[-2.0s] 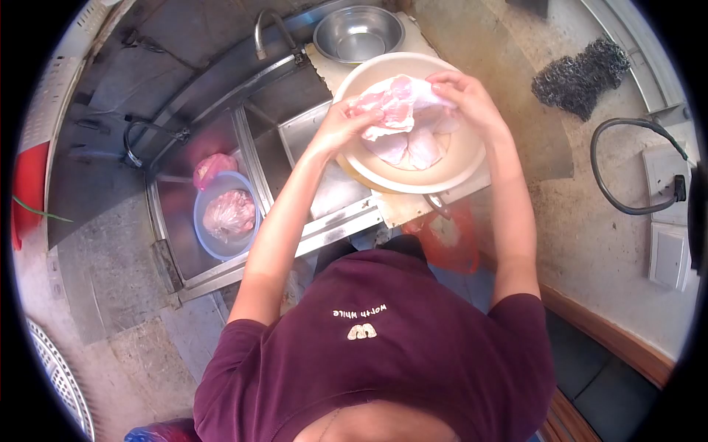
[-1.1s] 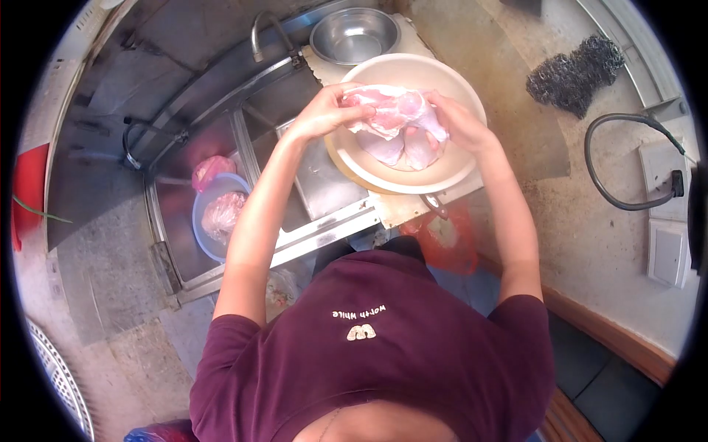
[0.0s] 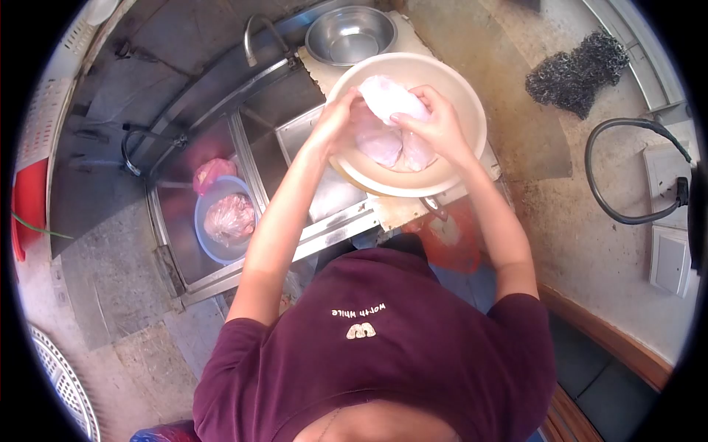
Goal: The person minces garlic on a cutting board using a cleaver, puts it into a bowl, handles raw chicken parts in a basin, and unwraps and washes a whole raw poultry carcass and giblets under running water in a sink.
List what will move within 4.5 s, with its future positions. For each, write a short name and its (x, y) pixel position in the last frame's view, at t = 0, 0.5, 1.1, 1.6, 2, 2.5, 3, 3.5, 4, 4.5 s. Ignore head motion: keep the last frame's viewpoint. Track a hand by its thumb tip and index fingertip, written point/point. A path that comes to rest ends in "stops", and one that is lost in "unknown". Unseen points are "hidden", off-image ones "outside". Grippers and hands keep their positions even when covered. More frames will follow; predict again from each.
raw chicken leg quarter: (391, 101) (390, 99) (394, 106) (393, 110) (398, 112) (401, 111) (403, 111) (406, 112) (403, 107) (395, 119)
left hand: (364, 93)/(371, 92) (377, 89)/(387, 83) (381, 88)/(386, 86) (370, 86)/(380, 85) (368, 92)/(377, 90) (370, 92)/(381, 90) (376, 94)/(387, 92) (382, 96)/(389, 96) (365, 83)/(368, 82) (310, 104)/(315, 101)
right hand: (397, 116)/(405, 93) (396, 131)/(408, 107) (407, 136)/(403, 125) (431, 128)/(421, 125) (446, 117)/(433, 114) (449, 116)/(438, 112) (451, 116)/(440, 113) (437, 112)/(432, 113) (423, 108)/(417, 107) (482, 131)/(479, 127)

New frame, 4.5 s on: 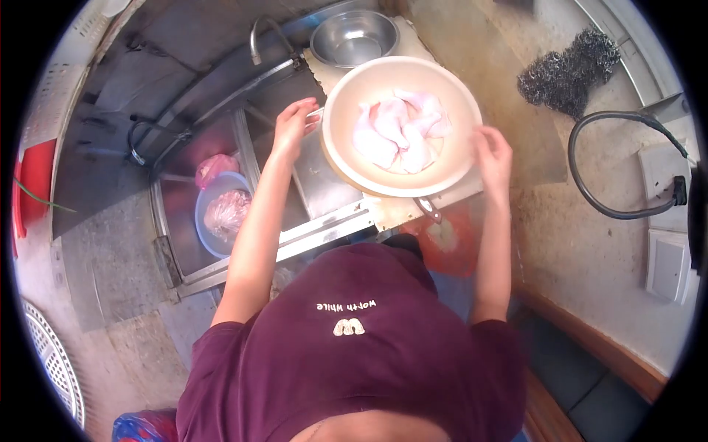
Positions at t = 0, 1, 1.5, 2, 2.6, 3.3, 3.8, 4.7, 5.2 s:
raw chicken leg quarter: (391, 119) (375, 125) (322, 132) (265, 85) hidden hidden hidden hidden hidden
cream plastic basin: (402, 127) (397, 127) (361, 136) (325, 93) hidden hidden hidden hidden hidden
cleaver with wooden handle: (428, 209) (428, 209) (428, 209) (428, 209) (428, 209) (428, 209) (428, 209) (401, 158) (382, 142)
left hand: (310, 103)/(315, 100) (210, 139)/(197, 126) unknown
right hand: (476, 133)/(473, 130) (438, 184)/(437, 169) (423, 224)/(432, 190) (466, 257)/(469, 188) unknown

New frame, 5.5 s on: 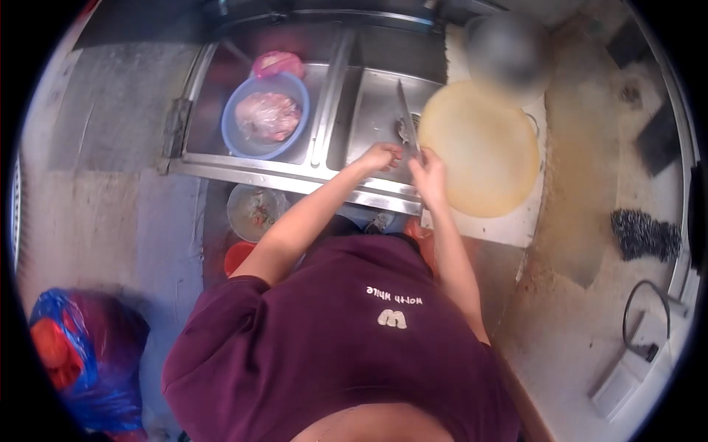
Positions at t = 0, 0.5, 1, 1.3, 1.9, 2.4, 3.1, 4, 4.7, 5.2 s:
cleaver with wooden handle: (408, 125) (504, 157) (495, 149) (501, 158) stops
large periwinkle plastic basin: (265, 116) (265, 116) (265, 116) (239, 112) (260, 115) (248, 88) (356, 127) (356, 114) stops
whole raw duck: (267, 116) (267, 116) (267, 116) (255, 114) (270, 117) (256, 90) (364, 125) (363, 110) stops
clear plastic bag: (264, 117) (264, 117) (264, 117) (249, 115) (266, 118) (253, 90) (362, 123) (353, 107) (351, 107) (352, 115)
left hand: (395, 154)/(402, 150) (414, 152)/(418, 156) (248, 125)/(253, 121) (226, 131)/(227, 136) (234, 134)/(237, 140) (199, 105)/(204, 107) (299, 75)/(296, 74) (353, 82)/(352, 81) (351, 80)/(350, 85) (342, 103)/(349, 96)
right hand: (415, 160)/(421, 150) (483, 186)/(492, 180) (476, 172)/(485, 166) (329, 89)/(333, 80) (301, 89)/(307, 84) (315, 83)/(320, 75) (421, 173)/(425, 174) (358, 111)/(364, 109) (352, 102)/(358, 105) (346, 128)/(349, 128)

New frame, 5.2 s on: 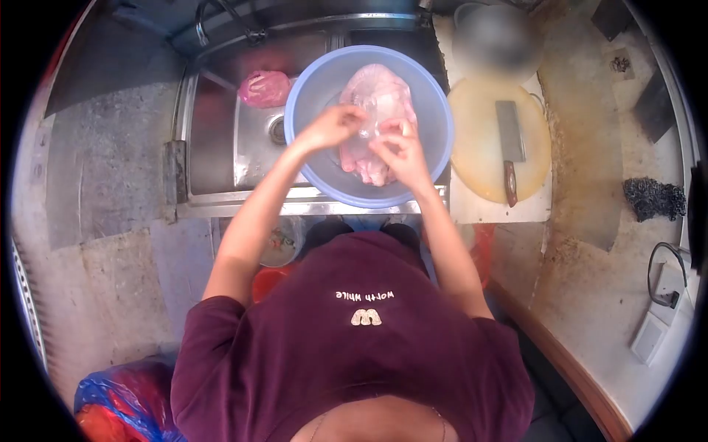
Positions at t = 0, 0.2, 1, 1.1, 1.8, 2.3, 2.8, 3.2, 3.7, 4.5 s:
whole raw duck: (377, 122) (377, 122) (378, 123) (378, 123) (380, 124) (406, 120) (429, 112) (433, 101) (423, 47) (383, 119)
clear plastic bag: (372, 130) (374, 153) (376, 117) (378, 118) (380, 118) (410, 120) (412, 137) (380, 153) (387, 147) hidden
left hand: (359, 120)/(363, 111) (364, 157)/(358, 152) (360, 103)/(352, 88) (366, 98)/(357, 85) (373, 86)/(349, 77) (393, 101)/(384, 74) (394, 108)/(405, 87) (370, 63)/(391, 39) outside (312, 150)/(325, 147)
right hand: (372, 147)/(374, 146) (384, 192)/(391, 188) (393, 86)/(403, 80) (399, 83)/(404, 83) (408, 73)/(409, 82) (455, 75)/(444, 82) (476, 98)/(467, 102) (446, 136)/(447, 138) (438, 118)/(441, 118) (436, 96)/(415, 89)

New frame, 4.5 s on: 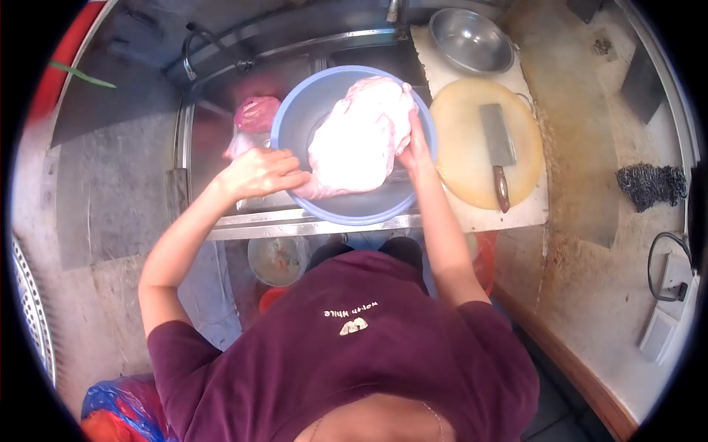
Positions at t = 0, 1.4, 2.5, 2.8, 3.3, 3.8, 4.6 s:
left hand: (289, 176)/(300, 171) (326, 165)/(334, 149) (374, 166)/(353, 117) (374, 162)/(353, 116) (381, 139)/(363, 105) (379, 138)/(364, 106) (374, 133)/(363, 106)
right hand: (413, 109)/(394, 104) (387, 124)/(392, 124) (395, 141)/(394, 131) (393, 134)/(392, 129) (396, 132)/(392, 126) (402, 137)/(398, 136) (391, 126)/(388, 100)

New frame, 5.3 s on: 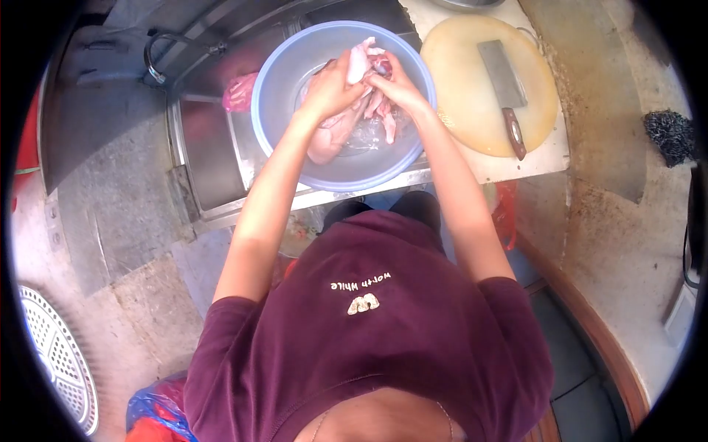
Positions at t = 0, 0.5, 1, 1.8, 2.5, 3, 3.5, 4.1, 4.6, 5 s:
whole raw duck: (345, 97) (343, 98) (345, 100) (348, 101) (339, 102) (354, 106) (348, 117) (357, 109) (360, 108) (357, 115)
clear plastic bag: (368, 133) (368, 133) (368, 133) (368, 133) (368, 133) (368, 133) (387, 120) (398, 113) (397, 98) (396, 73)
raw duck giblets: (382, 97) (380, 96) (380, 98) (381, 95) (399, 112) (411, 79) (306, 89) (297, 89) stops
left hand: (363, 83)/(346, 50) (356, 87)/(346, 52) (358, 90)/(350, 55) (370, 83)/(348, 54) (352, 70)/(328, 52) (380, 91)/(359, 56) (400, 114)/(387, 82) (331, 81)/(325, 75) (367, 88)/(332, 63) (385, 87)/(355, 45)
right hand: (368, 78)/(387, 54) (365, 80)/(380, 58) (371, 84)/(380, 63) (374, 82)/(381, 66) (399, 110)/(408, 96) (405, 65)/(417, 52) (306, 73)/(298, 63) (404, 105)/(404, 98) (414, 84)/(419, 85) outside/(420, 2)

